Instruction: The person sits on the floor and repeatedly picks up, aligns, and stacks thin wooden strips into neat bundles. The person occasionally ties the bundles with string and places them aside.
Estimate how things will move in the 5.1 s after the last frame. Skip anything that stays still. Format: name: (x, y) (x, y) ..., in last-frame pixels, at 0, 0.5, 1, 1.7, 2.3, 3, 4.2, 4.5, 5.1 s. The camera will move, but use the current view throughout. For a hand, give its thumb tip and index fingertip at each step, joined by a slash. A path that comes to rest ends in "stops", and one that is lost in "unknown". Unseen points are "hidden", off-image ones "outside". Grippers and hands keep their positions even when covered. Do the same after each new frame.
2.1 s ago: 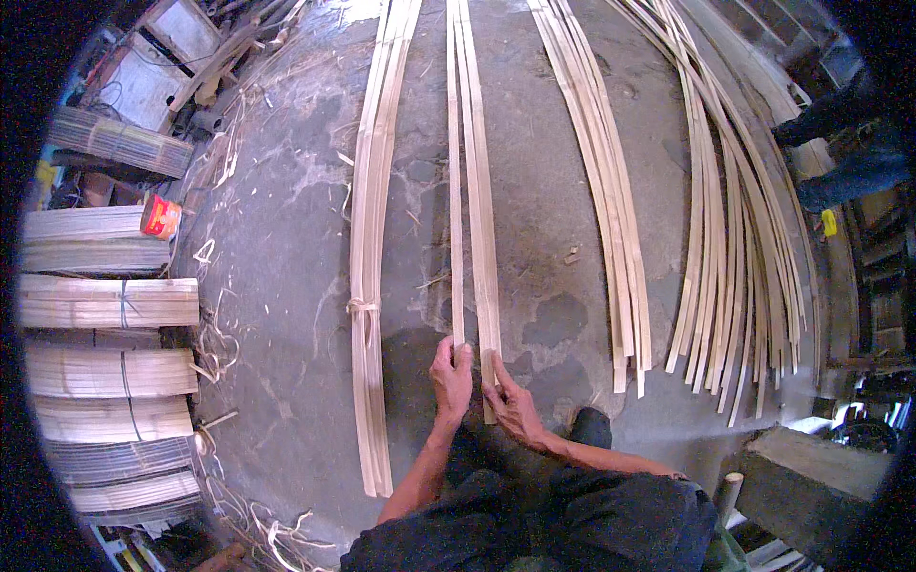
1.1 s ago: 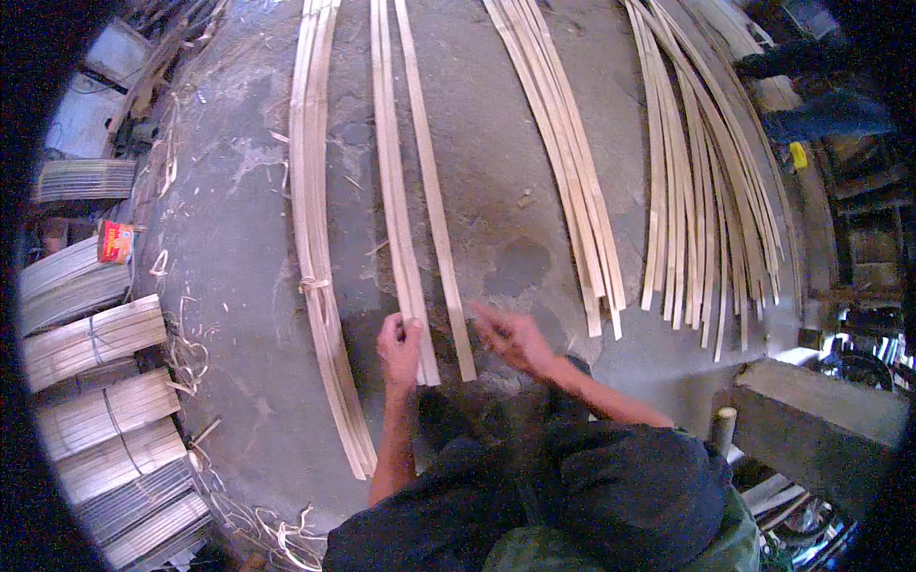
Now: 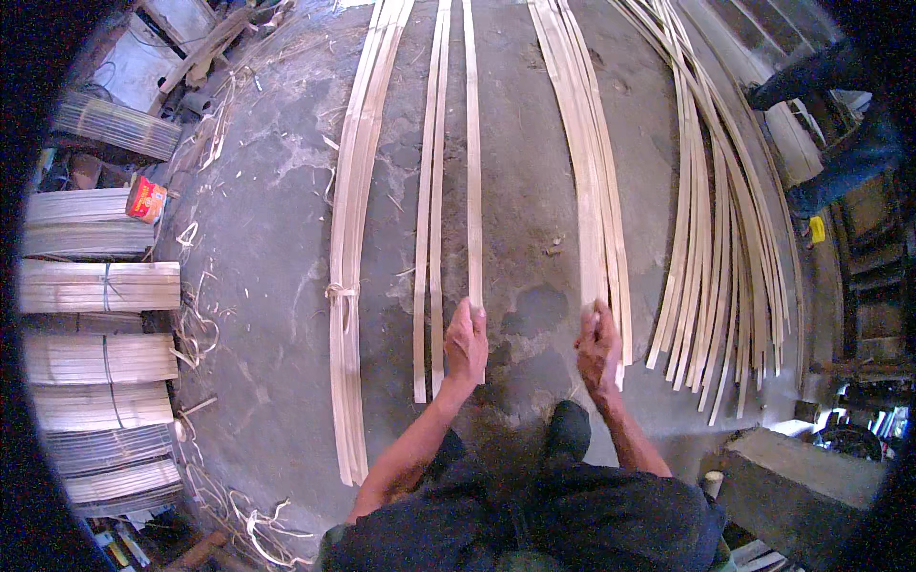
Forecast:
narrow bamboo strip: (424, 193) (424, 193) (424, 193) (424, 193) (424, 193) (424, 193) (413, 193) (412, 212) (427, 225)
bamboo strip: (437, 193) (437, 193) (437, 193) (437, 193) (437, 193) (437, 193) (424, 193) (420, 212) (428, 226)
bamboo strip: (475, 193) (486, 194) (487, 185) (484, 187) (474, 193) (449, 187) (435, 202) (435, 202) (440, 223)
bamboo strip: (587, 193) (505, 193) (507, 183) (492, 185) (487, 193) (495, 203) stops
left hand: (480, 310)/(468, 299) (496, 331)/(482, 319) (495, 338)/(484, 320) (482, 318)/(471, 304) (479, 321)/(463, 297) (453, 311)/(438, 300) (418, 317)/(402, 299) (426, 325)/(404, 303) (442, 313)/(438, 304)
right hand: (586, 318)/(594, 302) (510, 355)/(523, 327) (513, 360)/(528, 332) (486, 369)/(496, 335) (490, 370)/(504, 335) (501, 364)/(505, 336) (468, 377)/(462, 359) (453, 380)/(446, 367) (443, 371)/(442, 377)

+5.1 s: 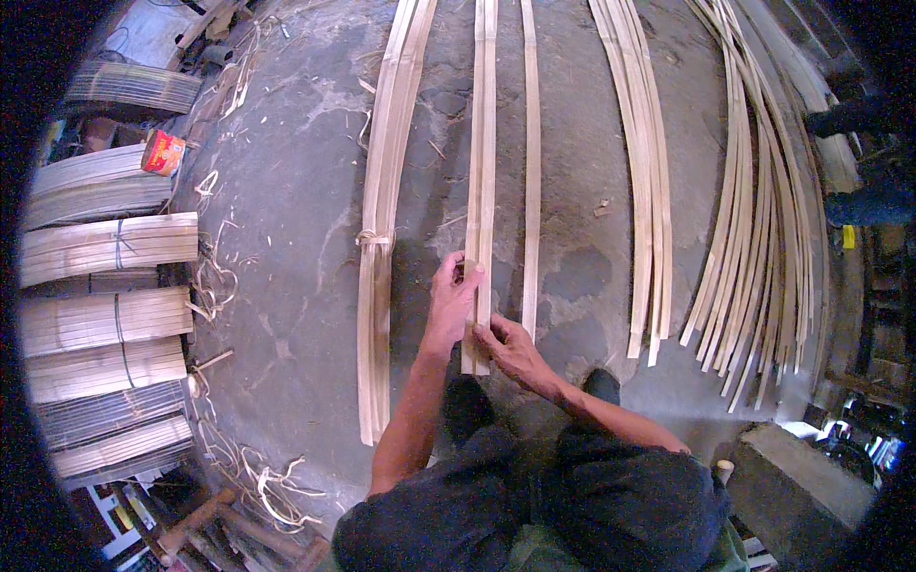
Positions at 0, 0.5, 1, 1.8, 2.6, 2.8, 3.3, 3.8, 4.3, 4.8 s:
narrow bamboo strip: (477, 172) (506, 135) stops
bamboo strip: (481, 172) (549, 137) (582, 141) (577, 155) (583, 146) stops
bamboo strip: (488, 172) (567, 137) (603, 142) (596, 157) (603, 180) (598, 148) stops
bamboo strip: hidden hidden hidden hidden hidden hidden (658, 153) (599, 148) (591, 155) (598, 168)
left hand: (480, 268)/(476, 257) (558, 253)/(564, 245) (575, 274)/(578, 275) (559, 292)/(549, 269) (563, 304)/(550, 267) (566, 312)/(558, 276) (571, 320)/(570, 282) (572, 321)/(571, 282) unknown
right hand: (477, 329)/(475, 335) (542, 325)/(551, 332) (571, 331)/(567, 334) (569, 332)/(578, 309) (573, 334)/(581, 312) (616, 309)/(634, 285) (640, 293)/(660, 266) (607, 318)/(620, 294) (583, 335)/(596, 307) (584, 333)/(602, 311)

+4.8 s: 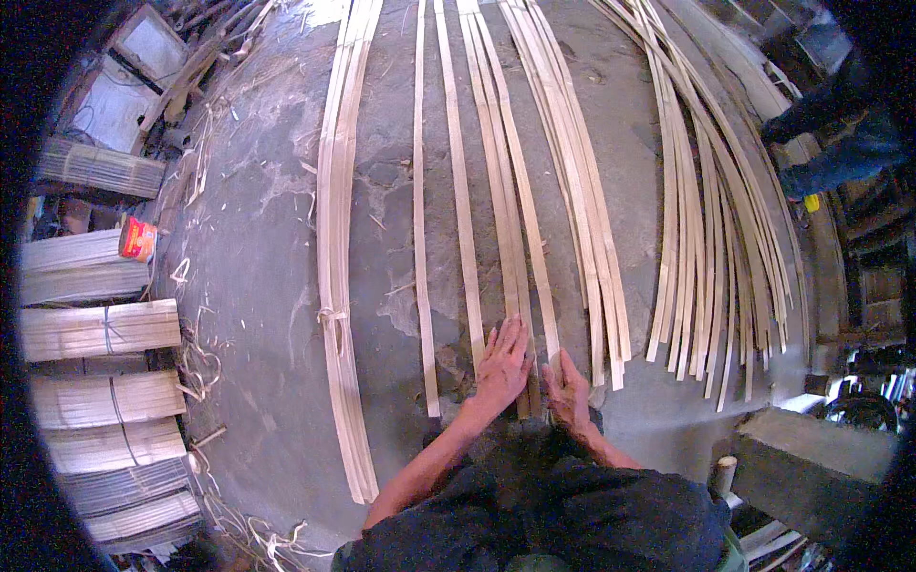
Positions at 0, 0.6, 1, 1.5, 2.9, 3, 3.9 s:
bamboo strip: (530, 207) (477, 204) (466, 209) (437, 203) (404, 217) (402, 218) (428, 207)
left hand: (528, 358)/(521, 321) (484, 339)/(457, 310) (485, 338)/(458, 309) (433, 327)/(414, 308) (434, 310)/(427, 301) (433, 311)/(425, 300) (434, 320)/(423, 307)
right hand: (545, 369)/(560, 344) (501, 368)/(512, 338) (499, 372)/(510, 341) (474, 356)/(484, 325) (452, 384)/(460, 349) (452, 385)/(459, 350) (454, 390)/(451, 369)

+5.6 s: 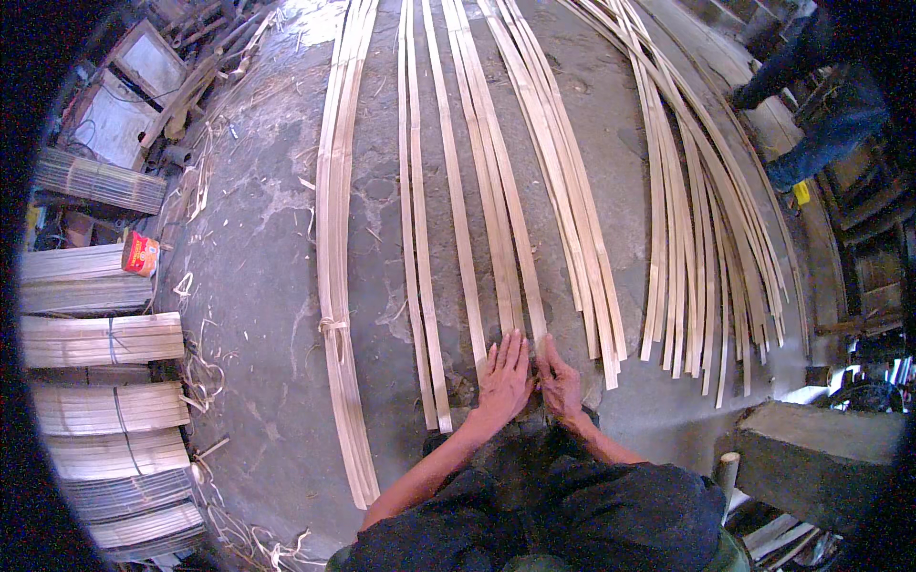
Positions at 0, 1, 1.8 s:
bamboo strip: (518, 207) (523, 232) (496, 207)
left hand: (530, 377)/(522, 339) (527, 373)/(521, 339) (499, 349)/(480, 320)
right hand: (539, 360)/(551, 335) (540, 368)/(548, 338) (518, 356)/(530, 331)

